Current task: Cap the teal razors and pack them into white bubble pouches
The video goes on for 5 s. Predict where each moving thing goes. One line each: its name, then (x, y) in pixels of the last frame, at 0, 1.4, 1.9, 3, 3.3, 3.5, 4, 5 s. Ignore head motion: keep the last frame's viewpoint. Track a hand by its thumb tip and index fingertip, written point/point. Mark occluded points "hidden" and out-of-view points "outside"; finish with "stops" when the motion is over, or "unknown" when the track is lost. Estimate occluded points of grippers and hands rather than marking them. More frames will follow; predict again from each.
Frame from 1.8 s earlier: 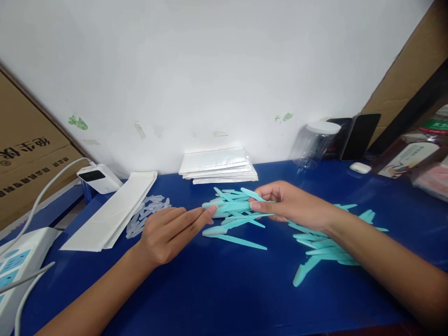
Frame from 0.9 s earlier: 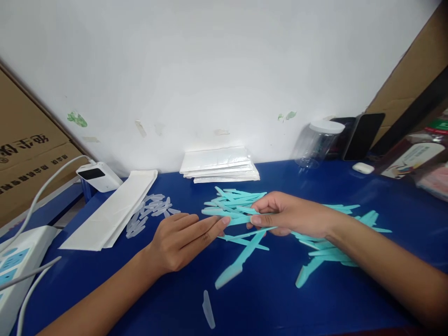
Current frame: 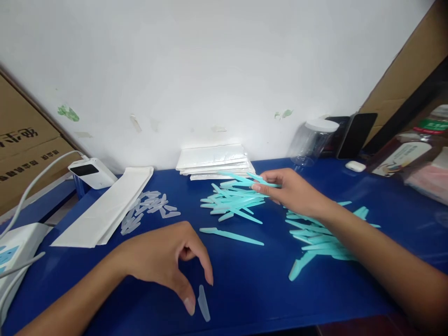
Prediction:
bunch of teal razors: (242, 184) (238, 190) (238, 190) (235, 197) (236, 200) (234, 201) (234, 203) (236, 191)
clear plastic razor cap: (204, 303) (208, 198) (203, 196) (211, 203) (216, 208) (217, 208) (218, 208) hidden
left hand: (204, 318)/(207, 282) (204, 204)/(201, 204) (204, 203)/(208, 190) (208, 208)/(207, 204) (202, 210)/(211, 206) (200, 212)/(211, 210) (203, 214)/(215, 212) (175, 210)/(181, 187)
right hand: (249, 187)/(269, 196) (246, 193)/(262, 202) (246, 194)/(265, 203) (244, 195)/(261, 203) (244, 198)/(266, 205) (244, 200)/(264, 207) (243, 201)/(261, 209) (244, 190)/(259, 202)

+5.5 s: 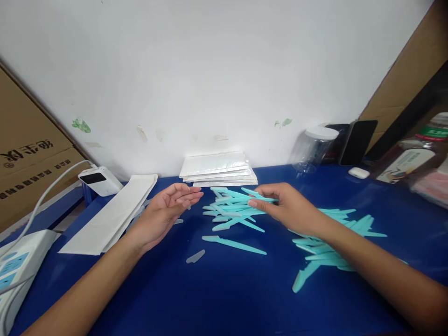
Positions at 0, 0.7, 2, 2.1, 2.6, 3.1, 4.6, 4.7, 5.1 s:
bunch of teal razors: (238, 203) (236, 211) (236, 215) (235, 217) (233, 219) (234, 220) (229, 248) (229, 246) (233, 244)
clear plastic razor cap: (185, 203) (197, 199) (195, 212) (193, 199) (195, 205) (214, 214) (232, 234) (228, 225) (232, 228)
left hand: (194, 203)/(192, 193) (197, 199)/(202, 199) (203, 214)/(198, 218) (198, 202)/(197, 200) (204, 206)/(206, 203) (214, 219)/(216, 208) (231, 238)/(242, 231) (229, 235)/(237, 217) (226, 228)/(231, 224)
right hand: (246, 201)/(262, 211) (243, 214)/(259, 222) (243, 214)/(257, 222) (240, 218)/(255, 226) (238, 221)/(255, 229) (237, 224)/(252, 231) (227, 251)/(242, 254) (227, 245)/(239, 250) (229, 245)/(249, 251)

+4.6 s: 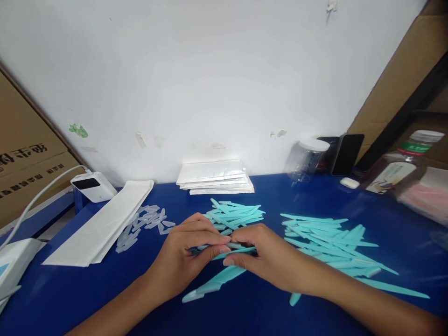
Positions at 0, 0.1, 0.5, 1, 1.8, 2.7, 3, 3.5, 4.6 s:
bunch of teal razors: (225, 259) (225, 256) (229, 254) (233, 242) (235, 216) (226, 227) (225, 228) hidden hidden
clear plastic razor cap: (228, 244) (224, 235) (229, 238) (217, 223) hidden hidden hidden hidden hidden
white bubble pouch: (100, 223) (100, 223) (100, 223) (100, 223) (100, 223) (100, 223) (121, 211) (118, 201) (173, 196)
white bubble pouch: hidden hidden hidden hidden hidden hidden hidden (117, 233) (126, 264)
left hand: (228, 248)/(238, 241) (225, 245)/(233, 226) (223, 237)/(227, 233) (212, 225)/(213, 226) (219, 245)/(212, 198) (188, 213)/(182, 194) (144, 203)/(109, 188) (140, 197)/(107, 176) (177, 211)/(169, 171)
right hand: (223, 261)/(238, 265) (223, 255)/(235, 260) (225, 255)/(245, 261) (232, 247)/(250, 257) (241, 208)/(242, 216) (238, 238)/(232, 211) (239, 228)/(235, 224) (239, 225)/(239, 222) (254, 200)/(254, 208)

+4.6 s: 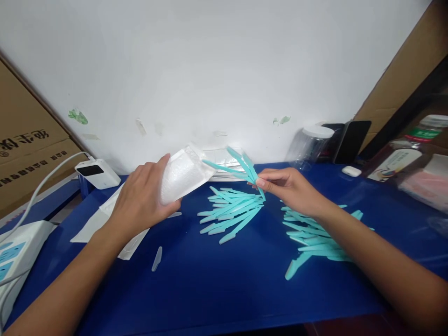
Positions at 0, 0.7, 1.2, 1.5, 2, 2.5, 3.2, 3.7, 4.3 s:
white bubble pouch: (175, 180) (182, 194) (186, 192) (188, 190) (184, 190) (185, 191) (183, 189) (189, 194) (197, 192)
white bubble pouch: (133, 241) (123, 218) stops
small bunch of teal razors: (242, 170) (238, 190) (235, 191) (234, 189) (235, 187) (237, 183) (243, 177) (244, 171) (233, 187)
left hand: (179, 197)/(170, 158) (182, 208)/(193, 171) (184, 207)/(192, 170) (186, 205)/(190, 170) (184, 203)/(187, 171) (185, 203)/(188, 173) (182, 203)/(185, 172) (185, 209)/(193, 177) (191, 207)/(194, 173)
right hand: (254, 184)/(255, 194) (250, 198)/(259, 209) (248, 200)/(258, 211) (248, 195)/(256, 207) (249, 190)/(258, 202) (246, 188)/(261, 201) (254, 183)/(255, 195) (253, 179)/(251, 182) (245, 193)/(243, 187)

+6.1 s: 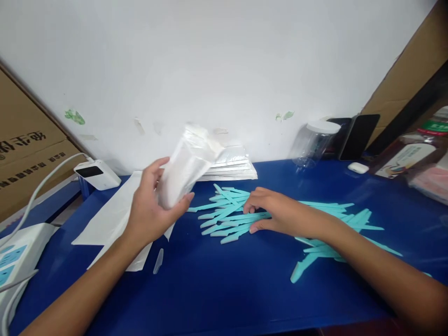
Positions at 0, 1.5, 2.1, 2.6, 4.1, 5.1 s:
white bubble pouch: hidden (195, 186) (213, 196) (214, 192) (180, 164) (195, 166)
small bunch of teal razors: hidden (254, 172) (252, 186) (258, 180) hidden hidden
right hand: (248, 233)/(246, 218) (272, 177)/(272, 181) (254, 189)/(248, 191) (266, 179)/(260, 178) (236, 218)/(238, 208) (247, 226)/(251, 228)

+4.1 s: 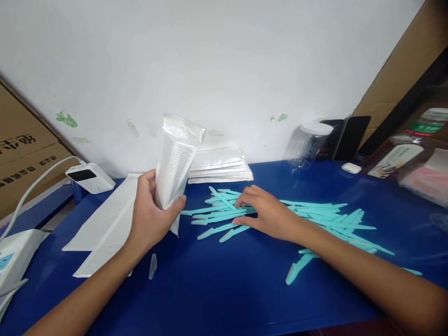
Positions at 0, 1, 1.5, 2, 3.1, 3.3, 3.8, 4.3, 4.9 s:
white bubble pouch: (175, 166) (191, 168) (191, 168) (192, 169) (195, 174) (195, 173) (199, 176) (212, 201) (209, 185)
small bunch of teal razors: hidden (225, 225) (227, 227) (236, 234) (220, 234) (221, 231) (256, 168) (254, 192) (246, 188)
left hand: (186, 195)/(162, 172) (179, 199)/(168, 168) (179, 199)/(168, 168) (179, 200)/(168, 168) (182, 203)/(174, 168) (183, 203)/(175, 168) (182, 205)/(177, 170) (192, 215)/(201, 184) (192, 208)/(179, 175)
right hand: (232, 220)/(235, 210) (243, 228)/(247, 229) (246, 218)/(252, 221) (253, 235)/(259, 229) (237, 233)/(242, 237) (243, 232)/(239, 235) (270, 184)/(277, 193) (252, 195)/(247, 197) (264, 200)/(255, 165)

